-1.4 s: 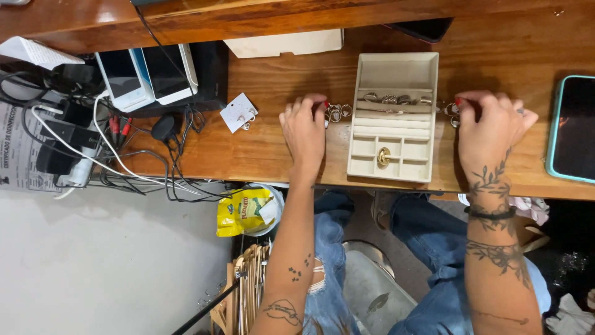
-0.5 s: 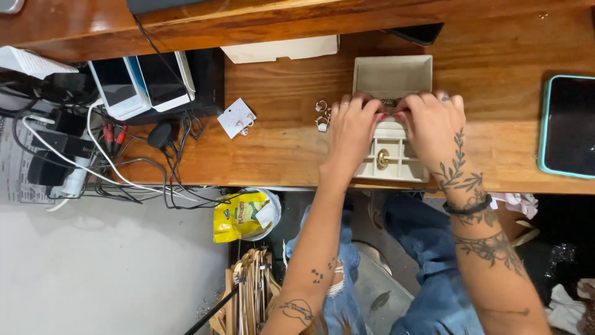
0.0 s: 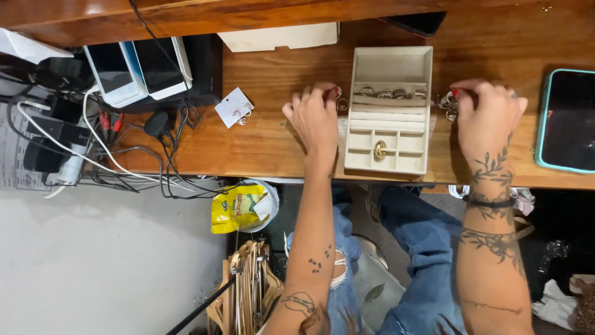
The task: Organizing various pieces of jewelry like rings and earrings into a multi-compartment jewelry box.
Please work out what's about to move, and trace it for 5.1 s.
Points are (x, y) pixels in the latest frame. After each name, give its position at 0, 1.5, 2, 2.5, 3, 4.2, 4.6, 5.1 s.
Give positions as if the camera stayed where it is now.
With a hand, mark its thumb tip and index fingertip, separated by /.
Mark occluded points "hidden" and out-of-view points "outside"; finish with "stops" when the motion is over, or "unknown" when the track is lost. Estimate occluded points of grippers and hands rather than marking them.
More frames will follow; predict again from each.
wide band ring: hidden hidden hidden (445, 77) (466, 92) stops
left hand: (330, 94)/(332, 87) (371, 85)/(364, 71) (379, 81)/(379, 78) (342, 80)/(340, 73) (390, 97)/(395, 86) (384, 100)/(393, 91) stops
right hand: (464, 91)/(453, 88) (427, 87)/(427, 78) (404, 85)/(410, 84) (453, 70)/(456, 60) (400, 92)/(395, 85) (395, 96)/(394, 90) (395, 98)/(397, 95) (394, 99)/(397, 95)

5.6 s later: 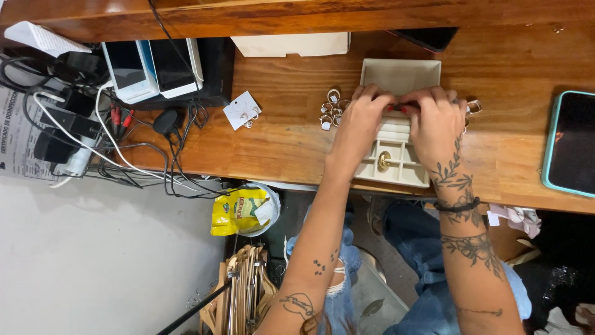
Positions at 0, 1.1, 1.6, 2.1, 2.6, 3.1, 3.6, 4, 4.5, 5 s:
gold ring with white tag: (334, 96) (334, 96) (334, 96) (334, 96) (334, 96) (334, 96) (340, 95) (379, 97) (376, 102) (371, 105)
wide band ring: (474, 107) (474, 107) (474, 107) (474, 107) (474, 107) (469, 104) (465, 101) (433, 96) (411, 106) (413, 107)
left hand: (381, 108)/(395, 103) (386, 110)/(395, 101) (386, 107)/(396, 103) (386, 108)/(394, 103) (388, 106)/(394, 101) (337, 99)/(324, 86) (345, 100)/(337, 91) (380, 96)/(382, 92) (377, 101)/(378, 97) (370, 107)/(368, 102)
right hand: (405, 108)/(404, 103) (403, 106)/(405, 102) (405, 109)/(406, 105) (403, 109)/(403, 103) (402, 110)/(404, 101) (479, 97)/(492, 86) (472, 96)/(479, 86) (445, 90)/(441, 82) (416, 106)/(416, 102) (418, 109)/(412, 105)

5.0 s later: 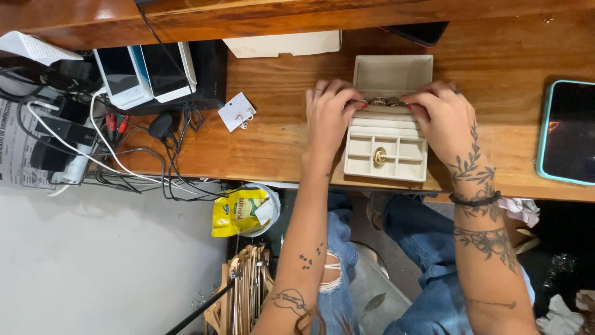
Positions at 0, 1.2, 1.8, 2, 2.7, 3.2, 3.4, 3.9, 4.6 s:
pink stone ring: hidden hidden hidden hidden (343, 96) (394, 116) (397, 122) (399, 126) (394, 125)
thin silver ring: hidden hidden hidden hidden (454, 110) (410, 119) (408, 122) stops
left hand: (362, 104)/(361, 99) (322, 90)/(326, 82) (342, 107)/(338, 96) (339, 112)/(338, 98) (344, 94)/(342, 96) (395, 117)/(393, 116) (397, 125)/(394, 123) (397, 126)/(394, 126) (326, 125)/(316, 113)
right hand: (411, 105)/(404, 101) (413, 103)/(406, 99) (454, 106)/(459, 95) (443, 113)/(448, 102) (457, 111)/(462, 103) (413, 120)/(419, 119) (410, 124)/(420, 126) (412, 127)/(419, 130) (438, 108)/(438, 110)

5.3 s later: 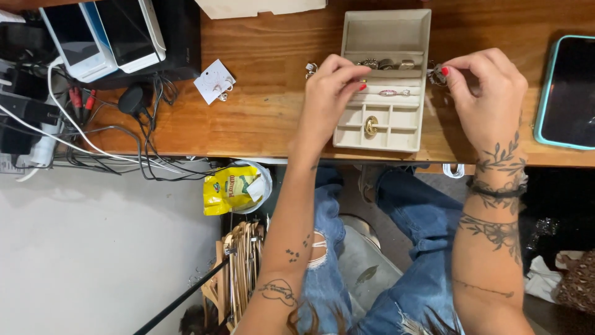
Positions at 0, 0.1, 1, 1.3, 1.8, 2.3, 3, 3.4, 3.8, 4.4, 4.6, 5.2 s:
small jeweled ring: (363, 81) (373, 89) (367, 91) stops
round silver ring: (328, 101) (328, 101) (328, 101) (329, 99) (354, 91) stops
ornate gold ring: hidden hidden hidden hidden hidden hidden hidden (313, 81) (304, 70) (378, 62) (384, 66) (399, 82)
silver ring with tag: hidden hidden hidden hidden hidden hidden (450, 64) (460, 59) (463, 51) (448, 57) (433, 69) (406, 82)
left hand: (360, 84)/(370, 68) (369, 87)/(379, 82) (315, 86)/(318, 85) (331, 105)/(326, 95) (353, 93)/(348, 91) (344, 77)/(343, 70) (321, 75)/(308, 59) (323, 85)/(310, 76) (300, 75)/(299, 57) (374, 70)/(380, 51) (387, 72)/(383, 67) (399, 84)/(392, 78)
right hand: (449, 65)/(448, 67) (449, 64)/(447, 67) (435, 69)/(434, 73) (433, 70)/(431, 72) (431, 71)/(431, 74) (486, 55)/(485, 52) (448, 63)/(461, 66) (455, 60)/(474, 65) (455, 56)/(464, 52) (449, 59)/(462, 44) (433, 64)/(435, 62) (412, 78)/(409, 79)

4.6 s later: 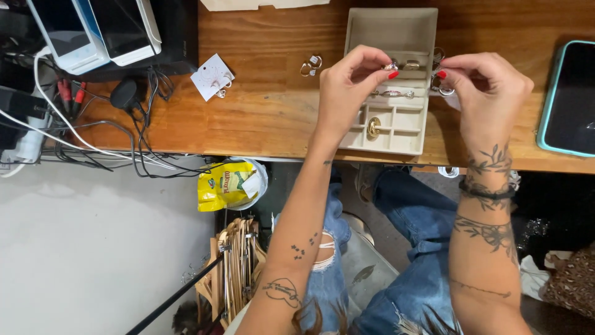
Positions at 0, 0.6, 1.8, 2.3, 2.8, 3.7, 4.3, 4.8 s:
ornate gold ring: (391, 66) (404, 82) (396, 82) stops
silver ring with tag: (440, 71) (411, 83) stops
large silver ring: (446, 88) (446, 88) (446, 88) (448, 87) (428, 65) (375, 86) stops
thin gold ring: (307, 70) (307, 70) hidden hidden (305, 70) (357, 80) stops
left hand: (394, 73)/(390, 67) (403, 85)/(397, 79) (334, 51)/(340, 36) (318, 72)/(304, 51) (312, 74)/(302, 65) (359, 78)/(362, 73) (319, 51)/(326, 39) (317, 70)/(313, 55)
right hand: (440, 65)/(442, 63) (417, 79)/(414, 80) (522, 48)/(523, 35) (439, 90)/(454, 83) (439, 69)/(432, 61) (383, 79)/(389, 71) (474, 7)/(474, 4) (436, 85)/(444, 78)

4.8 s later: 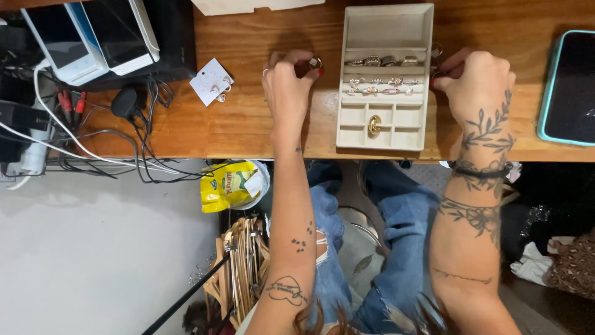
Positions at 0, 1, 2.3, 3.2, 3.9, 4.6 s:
small gold ring with tag: (315, 62) (392, 61) (393, 72) hidden hidden hidden
slim silver band: (434, 76) (410, 74) (397, 73) hidden hidden hidden
thin hoop ring: (436, 50) (436, 50) (436, 50) (436, 50) (444, 48) (369, 51)
left hand: (316, 71)/(312, 57) (382, 61)/(388, 59) (387, 73)/(388, 73) (352, 46)/(353, 44) (369, 51)/(366, 51) (362, 56)/(362, 49)
right hand: (436, 81)/(444, 73) (413, 68)/(425, 71) (394, 66)/(398, 70) (475, 44)/(471, 32) (443, 49)/(446, 47) (392, 62)/(387, 41)

